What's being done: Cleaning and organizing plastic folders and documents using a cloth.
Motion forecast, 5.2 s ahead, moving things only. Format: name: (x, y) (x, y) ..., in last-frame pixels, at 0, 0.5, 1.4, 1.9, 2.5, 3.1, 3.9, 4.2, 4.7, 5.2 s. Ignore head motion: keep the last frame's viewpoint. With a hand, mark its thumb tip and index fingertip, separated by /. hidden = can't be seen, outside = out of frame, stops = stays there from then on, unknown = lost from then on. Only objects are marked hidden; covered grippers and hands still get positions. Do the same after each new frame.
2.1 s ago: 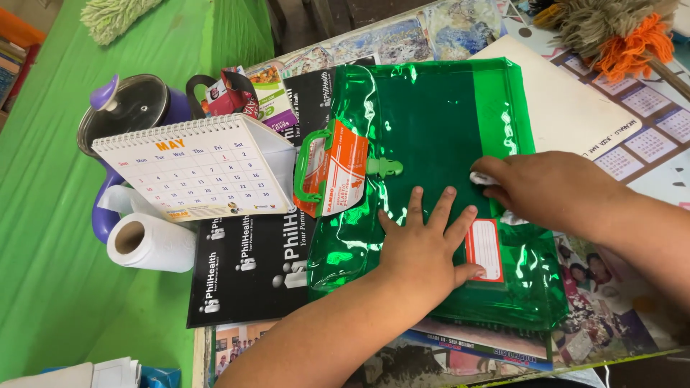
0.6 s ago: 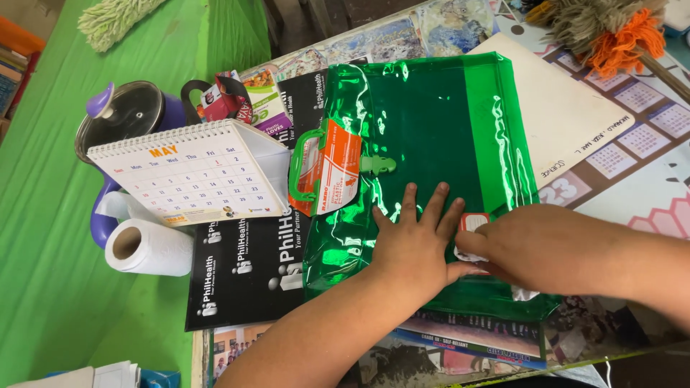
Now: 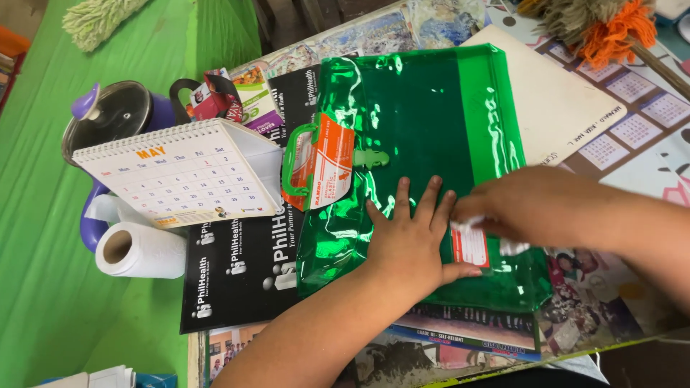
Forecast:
translucent green plastic envelope: (416, 177) (419, 174) (418, 176) (417, 175) (419, 173) (417, 175) (420, 165) (428, 113) (484, 234) (493, 215)
crumpled white cloth: (481, 228) (494, 225) (500, 272) (490, 261) (474, 254) (478, 244) (492, 138) (630, 42) (548, 87) (492, 153)
left hand: (482, 272)/(450, 191) (482, 270)/(449, 191) (479, 271)/(451, 190) (480, 269)/(450, 190) (478, 270)/(451, 191) (479, 269)/(451, 191) (495, 282)/(498, 232) (414, 220)/(423, 173) (383, 206)/(326, 133) (499, 279)/(500, 233)
right hand: (483, 234)/(466, 235) (492, 231)/(465, 229) (503, 285)/(496, 266) (496, 267)/(489, 249) (481, 266)/(455, 239) (469, 257)/(441, 237) (486, 138)/(480, 110) outside (539, 86)/(548, 43) (494, 149)/(480, 141)

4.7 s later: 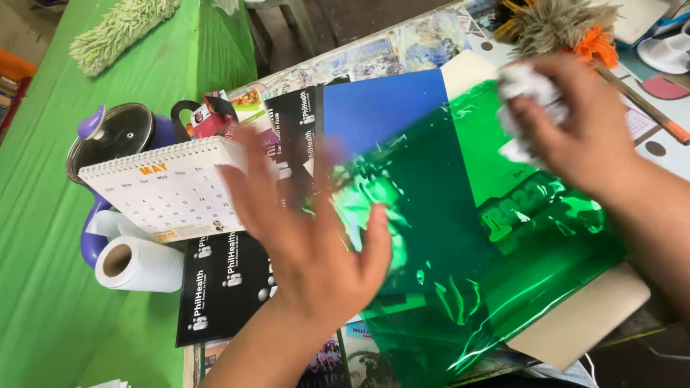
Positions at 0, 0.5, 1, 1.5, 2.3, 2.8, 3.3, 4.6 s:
translucent green plastic envelope: (469, 232) (482, 223) stops
crumpled white cloth: (526, 106) (480, 166) (468, 171) (462, 189) (475, 174) (464, 194) (463, 207) (457, 196)
left hand: (378, 209)/(327, 144) (490, 284)/(489, 240) (487, 279)/(488, 242) stops
right hand: (518, 105)/(523, 68) (481, 162)/(468, 155) (467, 177)/(451, 143) (461, 193)/(443, 181) (476, 172)/(460, 162) (466, 195)/(446, 185) (466, 207)/(439, 200) (460, 196)/(441, 187)

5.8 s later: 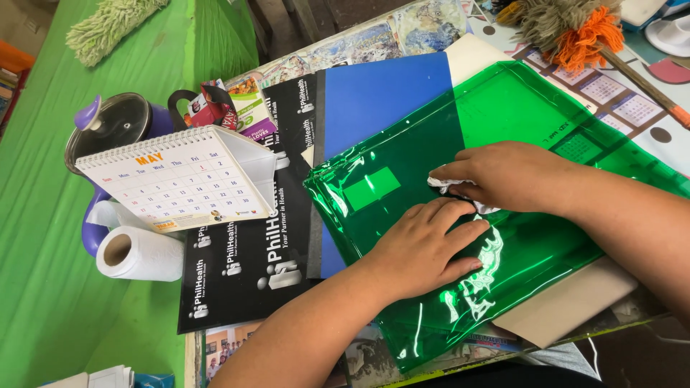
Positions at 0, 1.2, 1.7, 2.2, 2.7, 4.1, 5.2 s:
translucent green plastic envelope: (474, 205) (472, 204) (474, 202) (475, 201) (477, 201) (463, 198) (463, 193)
crumpled white cloth: (453, 189) (449, 196) (460, 197) (471, 193) (477, 196) (503, 124) (488, 124)
left hand: (479, 262)/(480, 225) (477, 264)/(482, 226) (479, 260)/(482, 224) (479, 258)/(483, 223) (478, 256)/(483, 222) (475, 249)/(476, 214) (496, 326)/(482, 237)
right hand: (452, 190)/(432, 179) (458, 200)/(430, 194) (471, 198)/(438, 194) (506, 199)/(457, 197) (486, 200)/(457, 201) (506, 124)/(494, 115) (487, 122)/(474, 108)

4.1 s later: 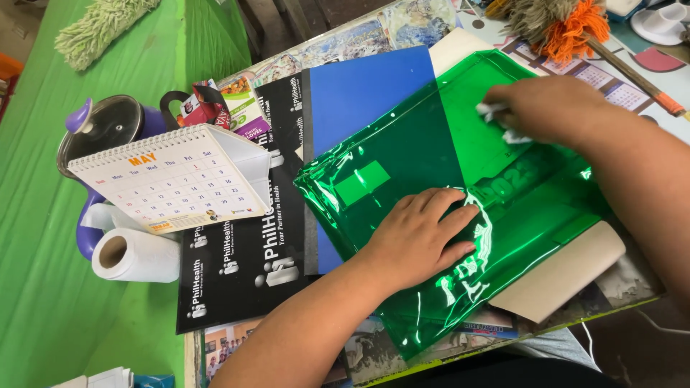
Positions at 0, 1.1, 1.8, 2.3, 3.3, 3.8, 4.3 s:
translucent green plastic envelope: (458, 194) (458, 188) (460, 182) (442, 180) (468, 104) (470, 253) (468, 247)
crumpled white cloth: (498, 119) (483, 119) (420, 160) (456, 111) hidden hidden (594, 62)
left hand: (471, 244)/(472, 210) (494, 321)/(479, 232) (468, 298)/(488, 247) (454, 283)/(478, 244) (304, 214)/(311, 143) (310, 187)/(308, 164) (373, 210)/(366, 200)
right hand: (500, 118)/(489, 110) (482, 117)/(469, 103) (419, 166)/(404, 147) (445, 115)/(438, 102) unknown

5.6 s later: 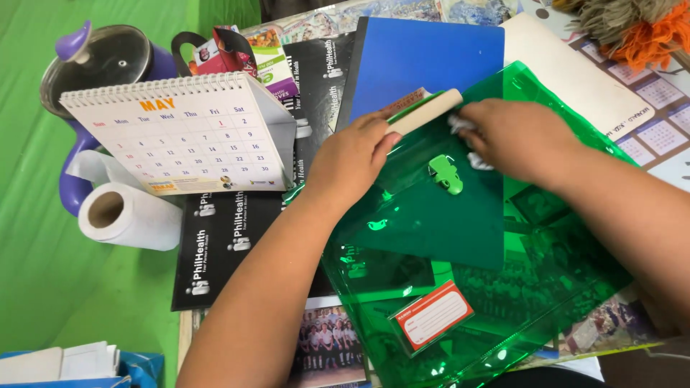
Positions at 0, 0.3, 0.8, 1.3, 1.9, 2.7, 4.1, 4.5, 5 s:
translucent green plastic envelope: (474, 237) (476, 234) (471, 228) (473, 227) (480, 218) (489, 225) (494, 227) (502, 223) (505, 230)
crumpled white cloth: (466, 136) (450, 153) (432, 178) (431, 185) (401, 233) (415, 288) (432, 339) (435, 224) (431, 292)
left hand: (395, 137)/(386, 138) (395, 131)/(381, 144) (389, 120)/(373, 141) (388, 119)/(373, 141) (387, 114)/(374, 138) (404, 121)/(392, 138) (395, 130)/(378, 143) (385, 127)/(369, 137) (368, 122)/(359, 127)
right hand: (464, 134)/(459, 118) (449, 151)/(432, 140) (459, 200)/(427, 177) (450, 209)/(436, 195) (437, 248)/(398, 231) (449, 303)/(406, 285) (477, 335)/(419, 330) (484, 243)/(415, 220) (480, 290)/(420, 287)

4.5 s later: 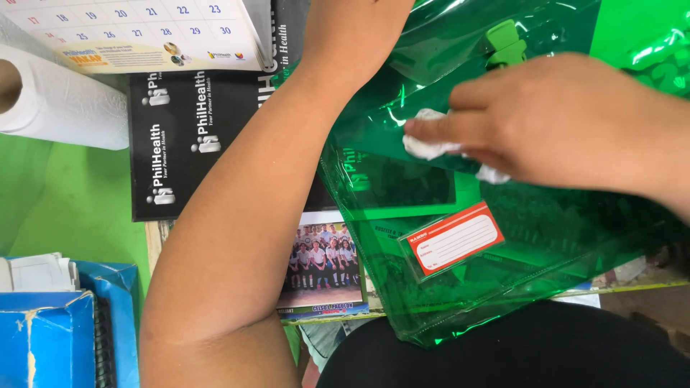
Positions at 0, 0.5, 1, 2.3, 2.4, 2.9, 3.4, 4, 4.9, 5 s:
translucent green plastic envelope: (515, 135) (519, 143) (497, 153) (491, 154) (490, 153) (500, 140) (492, 130) (457, 174) (463, 163) (462, 160)
crumpled white cloth: (433, 136) (419, 213) (534, 12) (517, 63) (520, 51) (540, 31) (553, 14) (511, 46) (530, 72) (501, 101)
left hand: outside/(359, 9) outside outside (450, 75)/(471, 83) (439, 75)/(473, 79) (455, 73)/(487, 63) (447, 66)/(489, 3) (439, 79)/(447, 71) (450, 85)/(480, 46) (457, 98)/(480, 47)
right hand: (489, 160)/(410, 129) (475, 212)/(408, 207) (541, 14)/(527, 3) (518, 52)/(539, 49) (518, 56)/(544, 46) (539, 31)/(547, 14) (559, 14)/(584, 4) (518, 75)/(512, 42) (541, 77)/(528, 55) (523, 133)/(501, 115)

